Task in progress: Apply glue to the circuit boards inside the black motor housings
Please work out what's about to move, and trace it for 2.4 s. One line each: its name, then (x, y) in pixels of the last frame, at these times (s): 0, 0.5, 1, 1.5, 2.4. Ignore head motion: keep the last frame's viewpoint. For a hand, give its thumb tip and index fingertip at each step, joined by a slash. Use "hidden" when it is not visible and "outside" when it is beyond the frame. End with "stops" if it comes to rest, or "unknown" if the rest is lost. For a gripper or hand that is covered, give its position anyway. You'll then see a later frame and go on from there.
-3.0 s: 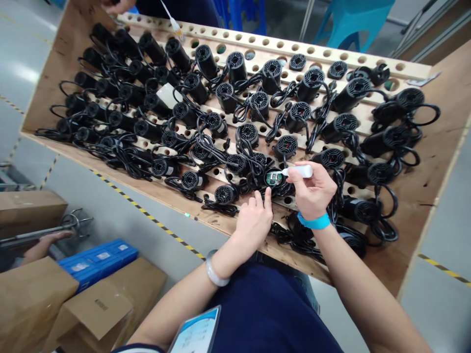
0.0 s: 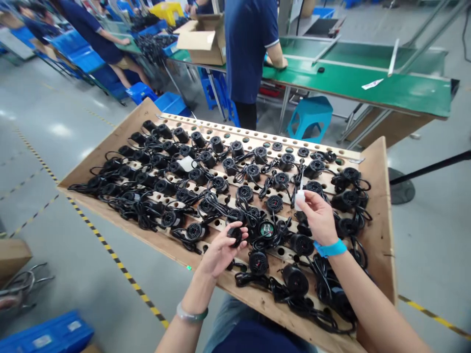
small white glue bottle: (300, 198) (264, 178) (261, 180) (258, 183) (258, 183)
round black motor cap: (235, 236) (211, 243) (227, 241) (258, 231) (265, 230)
left hand: (239, 237)/(241, 224) (219, 238)/(218, 235) (220, 234)/(229, 228) (250, 223)/(258, 228) (255, 235)/(262, 234)
right hand: (296, 199)/(297, 194) (264, 179)/(263, 177) (255, 182)/(257, 181) (261, 240)/(253, 218) (275, 235)/(264, 218)

